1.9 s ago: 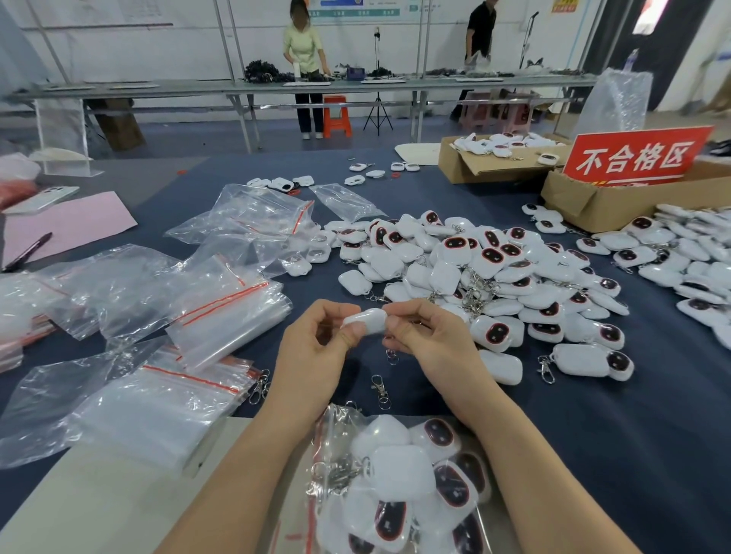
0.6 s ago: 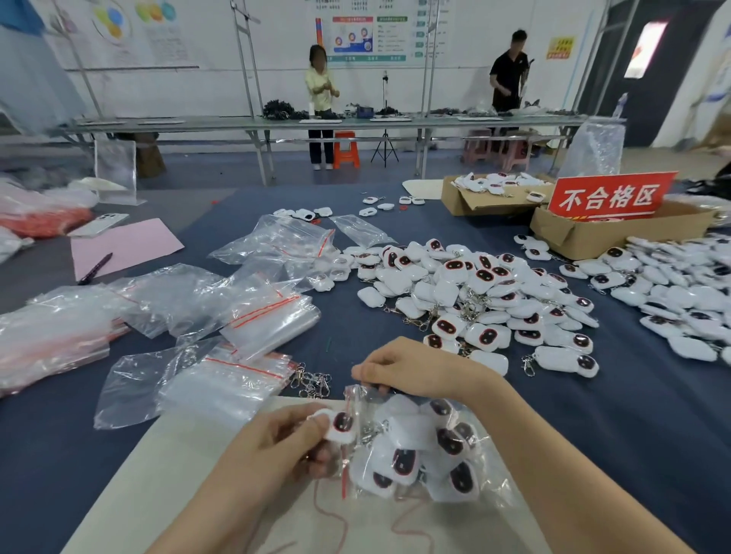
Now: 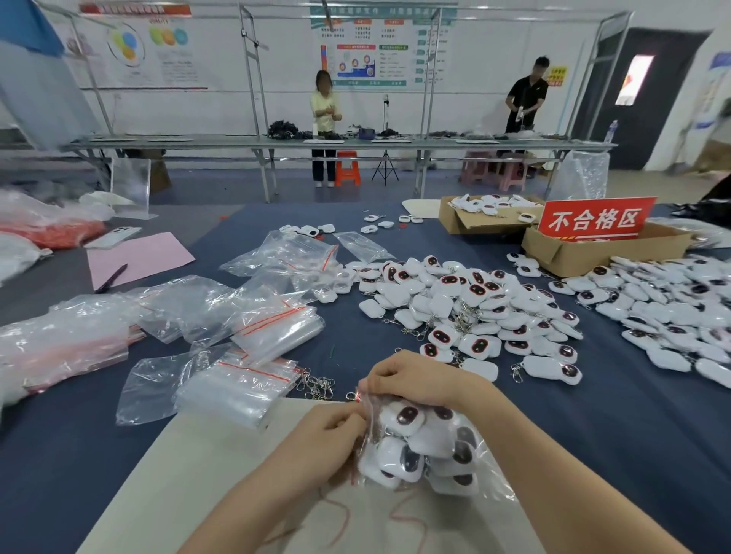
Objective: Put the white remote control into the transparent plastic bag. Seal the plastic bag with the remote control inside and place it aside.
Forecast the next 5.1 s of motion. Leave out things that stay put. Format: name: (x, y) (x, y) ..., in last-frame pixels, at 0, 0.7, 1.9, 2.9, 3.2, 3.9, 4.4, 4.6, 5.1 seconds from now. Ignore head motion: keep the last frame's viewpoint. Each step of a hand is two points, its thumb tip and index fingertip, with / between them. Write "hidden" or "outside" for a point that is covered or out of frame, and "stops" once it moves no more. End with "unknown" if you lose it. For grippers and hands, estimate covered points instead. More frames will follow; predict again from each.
clear zip bag full of remotes: (423, 445) (419, 412) (390, 390) (387, 394) (386, 396) stops
left hand: (350, 427)/(362, 447) (350, 404)/(359, 407) (338, 333)/(350, 339) (337, 335)/(350, 346) (339, 334)/(347, 353) (353, 338)/(364, 347) (362, 337)/(368, 341) (367, 338)/(373, 342) (379, 336)/(383, 343)
right hand: (356, 382)/(371, 402) (406, 339)/(396, 349) (421, 323)/(406, 334) (420, 326)/(405, 333) (420, 329)/(401, 335) (416, 330)/(397, 337) stops

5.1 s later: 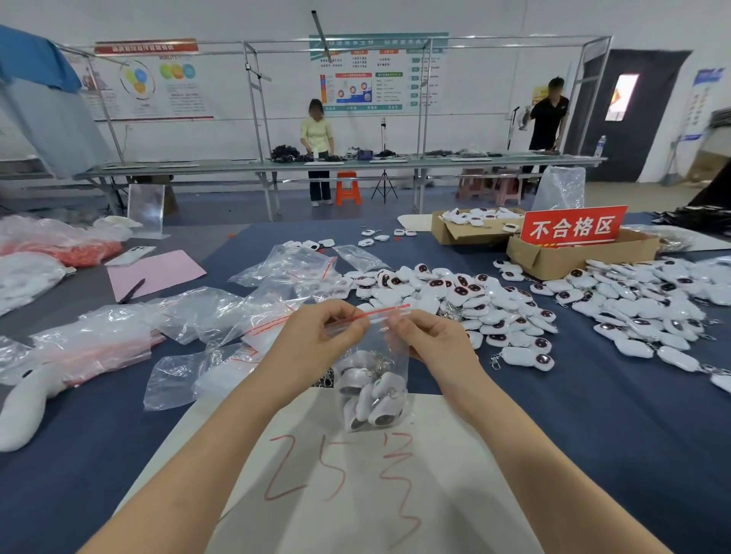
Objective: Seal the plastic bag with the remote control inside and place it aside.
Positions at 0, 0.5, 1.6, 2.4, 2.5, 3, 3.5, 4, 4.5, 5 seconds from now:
clear zip bag full of remotes: (370, 372) (370, 373) (371, 379) (376, 380) (377, 381) (393, 367) (362, 358) (272, 336) (120, 365) (114, 386)
left hand: (367, 322)/(369, 326) (374, 320)/(376, 323) (397, 312)/(393, 316) (390, 307)/(374, 324) (391, 310)/(381, 320) (373, 330)/(362, 345) (328, 328)/(290, 371) (223, 331)/(246, 347) (121, 372)/(120, 361) (278, 367)/(265, 357)
right hand: (392, 315)/(379, 321) (395, 313)/(388, 311) (399, 323)/(393, 318) (396, 305)/(385, 316) (395, 306)/(387, 315) (409, 296)/(400, 298) (378, 278)/(366, 286) (245, 261)/(242, 252) (348, 322)/(347, 301) (385, 359)/(376, 342)

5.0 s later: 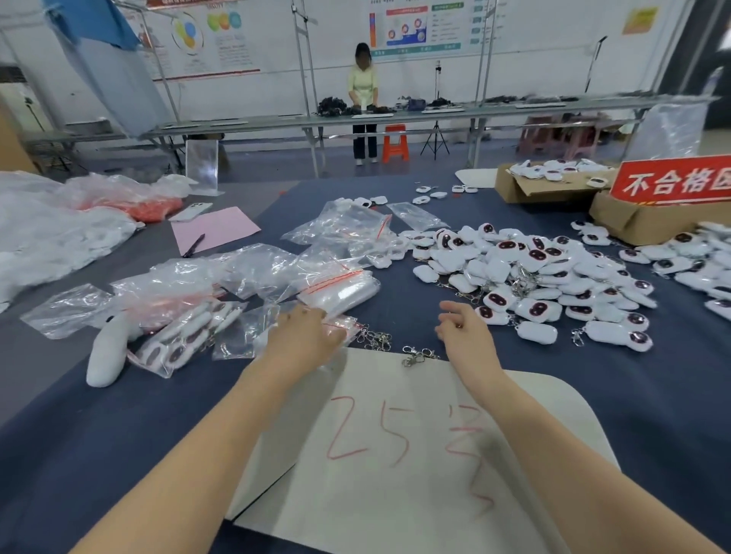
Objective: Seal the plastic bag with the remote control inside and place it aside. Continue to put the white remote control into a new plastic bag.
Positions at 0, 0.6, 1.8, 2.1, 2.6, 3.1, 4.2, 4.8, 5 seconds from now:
clear zip bag with red strip: (286, 331) (299, 307) (492, 397) (491, 412) (473, 419) stops
white remote control keychain: (492, 315) (492, 315) (492, 315) (492, 315) (486, 314) (473, 291) (428, 303) stops
left hand: (336, 327)/(322, 316) (281, 255)/(288, 264) (433, 374)/(444, 358) (432, 376)/(435, 390) (405, 295)/(419, 291) (401, 294)/(416, 289) (423, 299)/(430, 300) (430, 304)/(438, 297) (432, 308)/(438, 295)
right hand: (449, 325)/(439, 308) (445, 319)/(430, 297) (523, 322)/(505, 319) (507, 329)/(486, 326) (485, 314)/(492, 291) (470, 294)/(459, 281) (433, 304)/(427, 286) (438, 302)/(431, 287) (439, 302)/(434, 285)

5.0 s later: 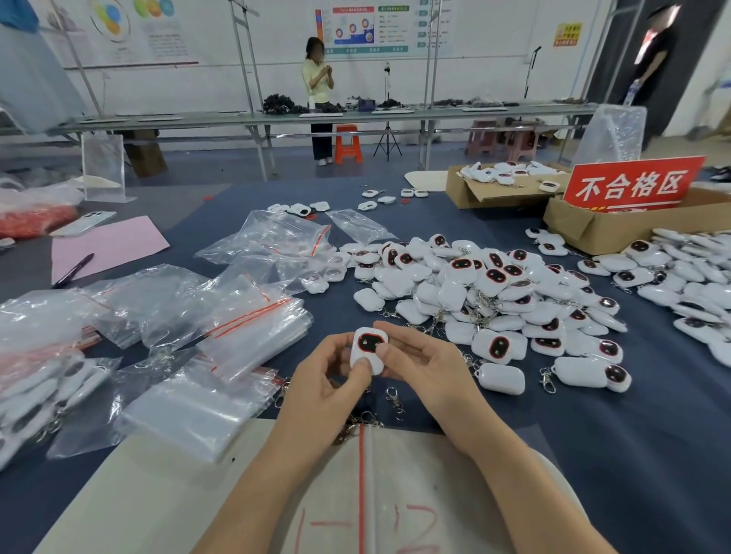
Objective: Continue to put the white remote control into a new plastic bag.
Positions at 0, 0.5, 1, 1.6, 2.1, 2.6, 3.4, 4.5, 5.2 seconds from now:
left hand: (369, 359)/(376, 343) (366, 364)/(376, 348) (365, 350)/(372, 347) (372, 367)/(379, 343) (377, 360)/(387, 332) (380, 361)/(381, 333) (367, 358)/(363, 351) (366, 357)/(370, 340) (358, 353)/(360, 343)
right hand: (380, 349)/(373, 325) (374, 360)/(366, 334) (377, 357)/(365, 332) (380, 351)/(370, 331) (386, 345)/(372, 331) (389, 356)/(362, 332) (384, 350)/(367, 324) (381, 371)/(369, 340) (392, 335)/(374, 325)

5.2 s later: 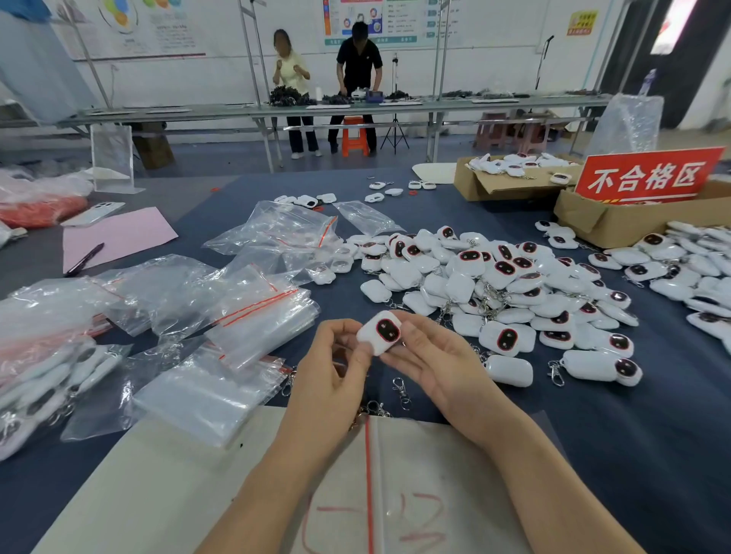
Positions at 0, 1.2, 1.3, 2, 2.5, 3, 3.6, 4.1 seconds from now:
white remote control keychain: (380, 332) (386, 339) (385, 337) (375, 346) (378, 346) (383, 343) (373, 345) (372, 338)
left hand: (366, 342)/(367, 333) (376, 344)/(383, 338) (374, 341)/(382, 335) (363, 338)/(375, 333) (365, 355)/(378, 341) (371, 354)/(384, 344) (377, 355)/(373, 344) (383, 347)/(377, 337)
right hand: (399, 324)/(382, 315) (400, 331)/(384, 327) (400, 331)/(383, 324) (385, 346)/(377, 322) (384, 354)/(375, 335) (388, 355)/(383, 340) (381, 353)/(375, 333) (379, 345)/(374, 323)

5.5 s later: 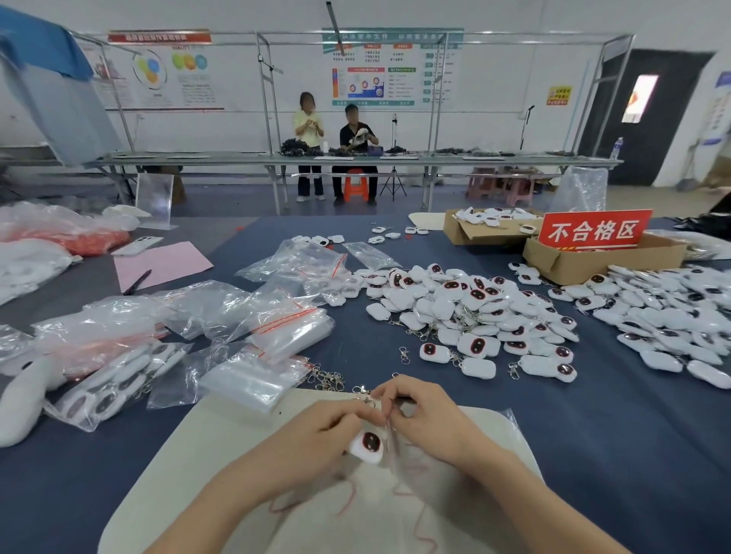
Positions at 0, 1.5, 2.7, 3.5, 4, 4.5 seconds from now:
white remote control keychain: (367, 445) (379, 432) (422, 464) stops
white remote control keychain: (435, 353) (435, 353) (431, 352) (391, 338) (390, 343) (386, 348)
left hand: (352, 415)/(388, 421) (369, 419)/(384, 422) (350, 346)/(366, 349) (382, 342)/(389, 336) (382, 346)/(391, 336) (377, 356)/(388, 342)
right hand: (394, 412)/(384, 415) (396, 413)/(387, 416) (430, 353)/(427, 334) (397, 345)/(391, 336) (391, 348)/(391, 340) (387, 357)/(389, 352)

